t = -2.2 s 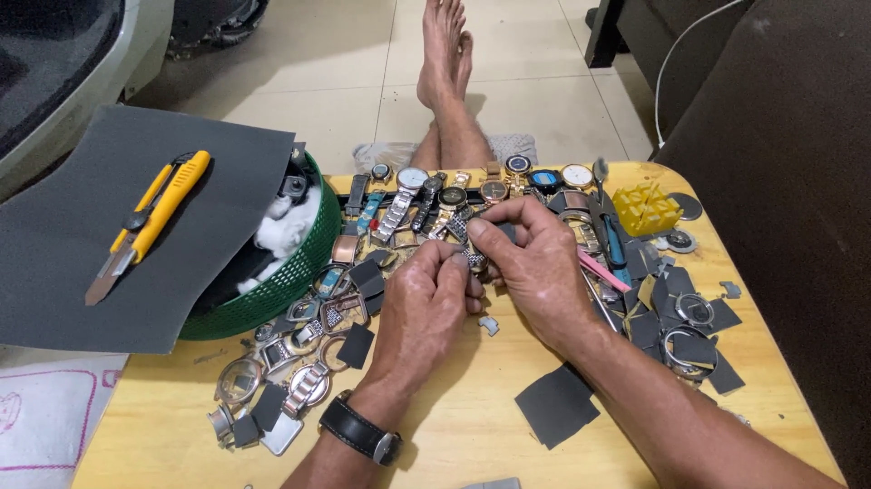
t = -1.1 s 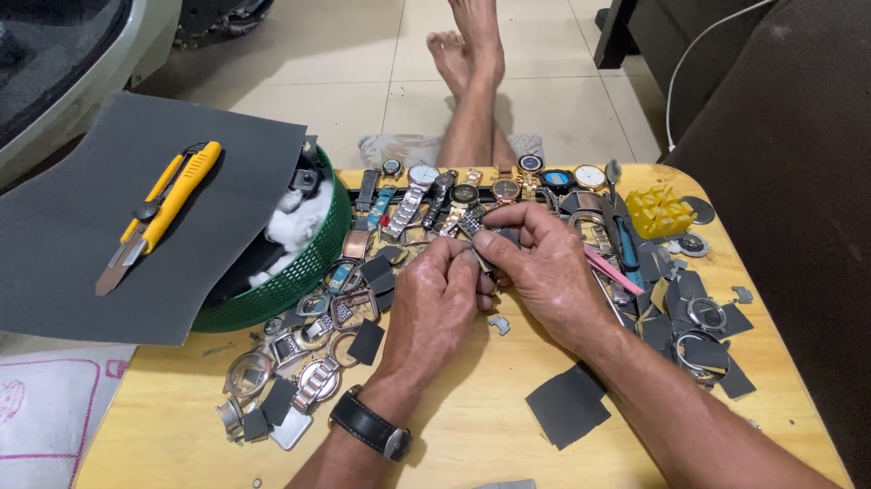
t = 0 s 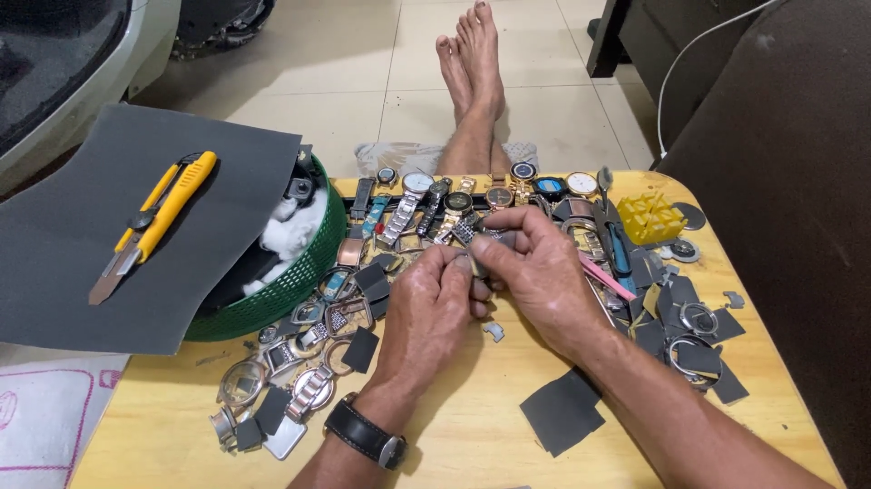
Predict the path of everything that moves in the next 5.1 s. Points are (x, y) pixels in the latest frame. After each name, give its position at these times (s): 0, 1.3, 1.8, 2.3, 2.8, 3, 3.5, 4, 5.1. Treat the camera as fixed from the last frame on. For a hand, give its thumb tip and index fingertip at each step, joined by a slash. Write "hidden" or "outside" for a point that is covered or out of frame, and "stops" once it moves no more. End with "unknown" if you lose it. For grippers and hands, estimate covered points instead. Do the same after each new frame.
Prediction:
small folded piece of dark sandpaper: (493, 246) (492, 251) (484, 267) (484, 256) (486, 247) (483, 270) (482, 254) (488, 266) (486, 255)
left hand: (464, 265)/(485, 273) (458, 268)/(481, 277) (458, 268)/(484, 275) (458, 266)/(481, 272) (464, 270)/(482, 277) (455, 265)/(476, 273) (473, 274)/(489, 286) (471, 274)/(485, 282) (479, 275)/(491, 273)
right hand: (471, 243)/(482, 223) (465, 247)/(487, 220) (474, 243)/(475, 230) (480, 236)/(488, 222) (492, 229)/(496, 223) (474, 249)/(485, 225) (484, 235)/(490, 228) (476, 247)/(488, 224) (488, 237)/(494, 227)

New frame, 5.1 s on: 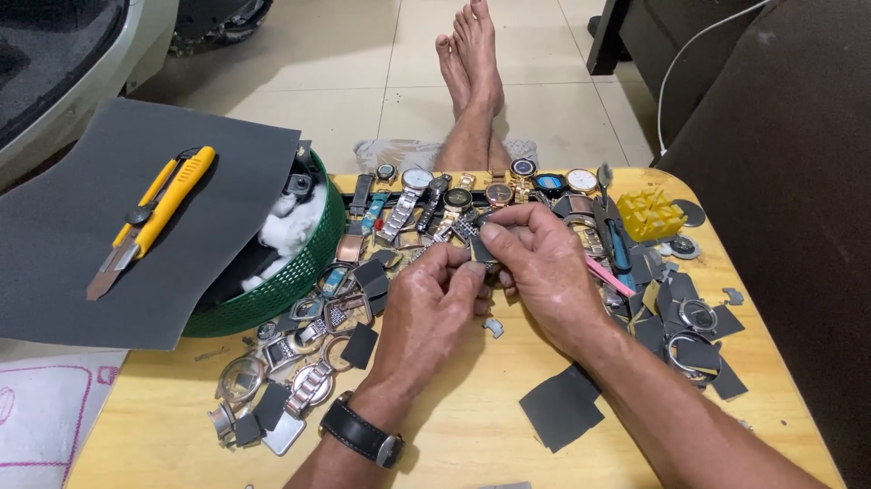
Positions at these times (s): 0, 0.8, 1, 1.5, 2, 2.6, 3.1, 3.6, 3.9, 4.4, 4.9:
silver metal link watch band: (487, 269) (475, 266) (478, 266) (478, 264) (480, 265) (476, 267) (477, 263) stops
left hand: (477, 270)/(489, 268) (457, 261)/(477, 265) (462, 263)/(482, 272) (464, 263)/(482, 269) (466, 263)/(485, 268) (459, 256)/(477, 261) stops
right hand: (487, 231)/(493, 222) (473, 240)/(478, 238) (484, 234)/(488, 232) (484, 231)/(486, 230) (487, 234)/(485, 234) (472, 240)/(473, 238) (480, 239)/(479, 236) (483, 238)/(482, 235) (489, 237)/(486, 234) (473, 240)/(473, 236) (485, 237)/(488, 229)

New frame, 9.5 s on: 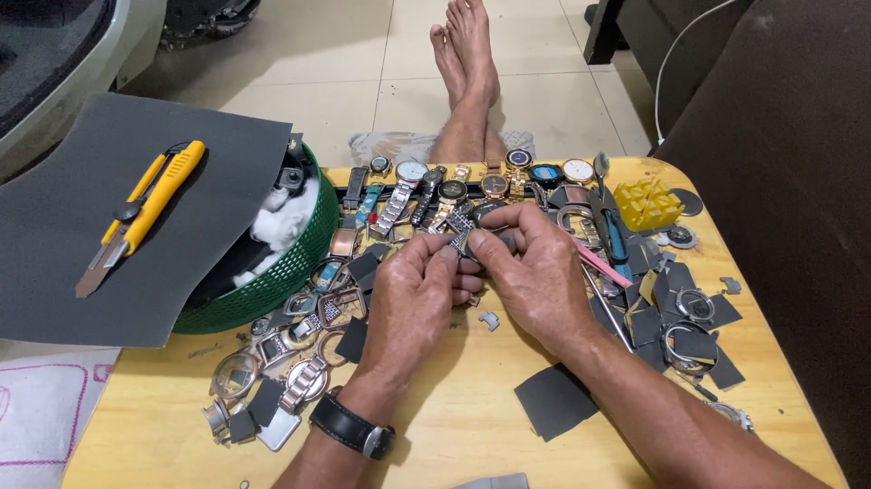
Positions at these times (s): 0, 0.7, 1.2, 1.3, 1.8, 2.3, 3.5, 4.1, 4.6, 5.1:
right hand: (481, 235)/(484, 223) (468, 243)/(472, 236) (476, 241)/(479, 235) (485, 233)/(488, 225) (476, 237)/(475, 231) (475, 235)/(479, 231) (476, 237)/(479, 229) (482, 236)/(483, 230) (483, 232)/(486, 221) (472, 236)/(475, 227)

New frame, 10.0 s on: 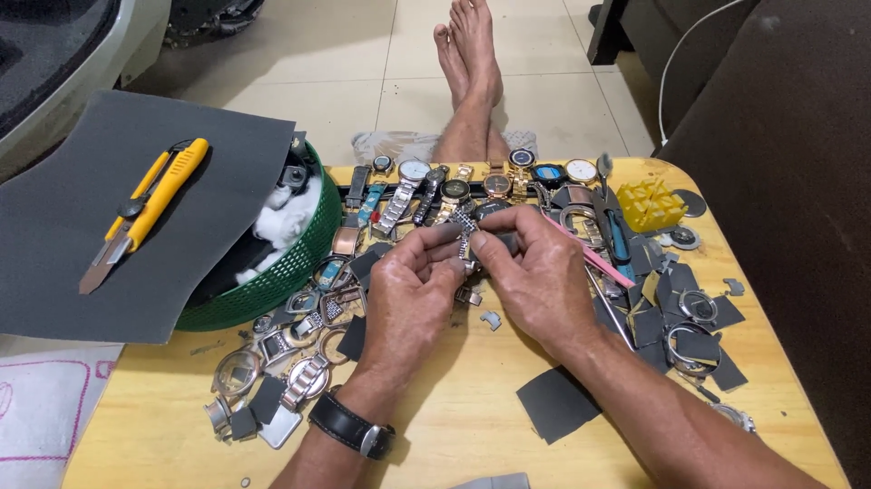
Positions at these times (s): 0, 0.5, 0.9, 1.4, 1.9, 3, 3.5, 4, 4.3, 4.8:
right hand: (481, 235)/(483, 223) (476, 241)/(478, 230) (474, 242)/(473, 235) (488, 238)/(485, 233) (485, 240)/(482, 234) (479, 244)/(477, 238) (475, 257)/(472, 249) (483, 243)/(482, 236) (478, 245)/(473, 239) (477, 247)/(473, 239)

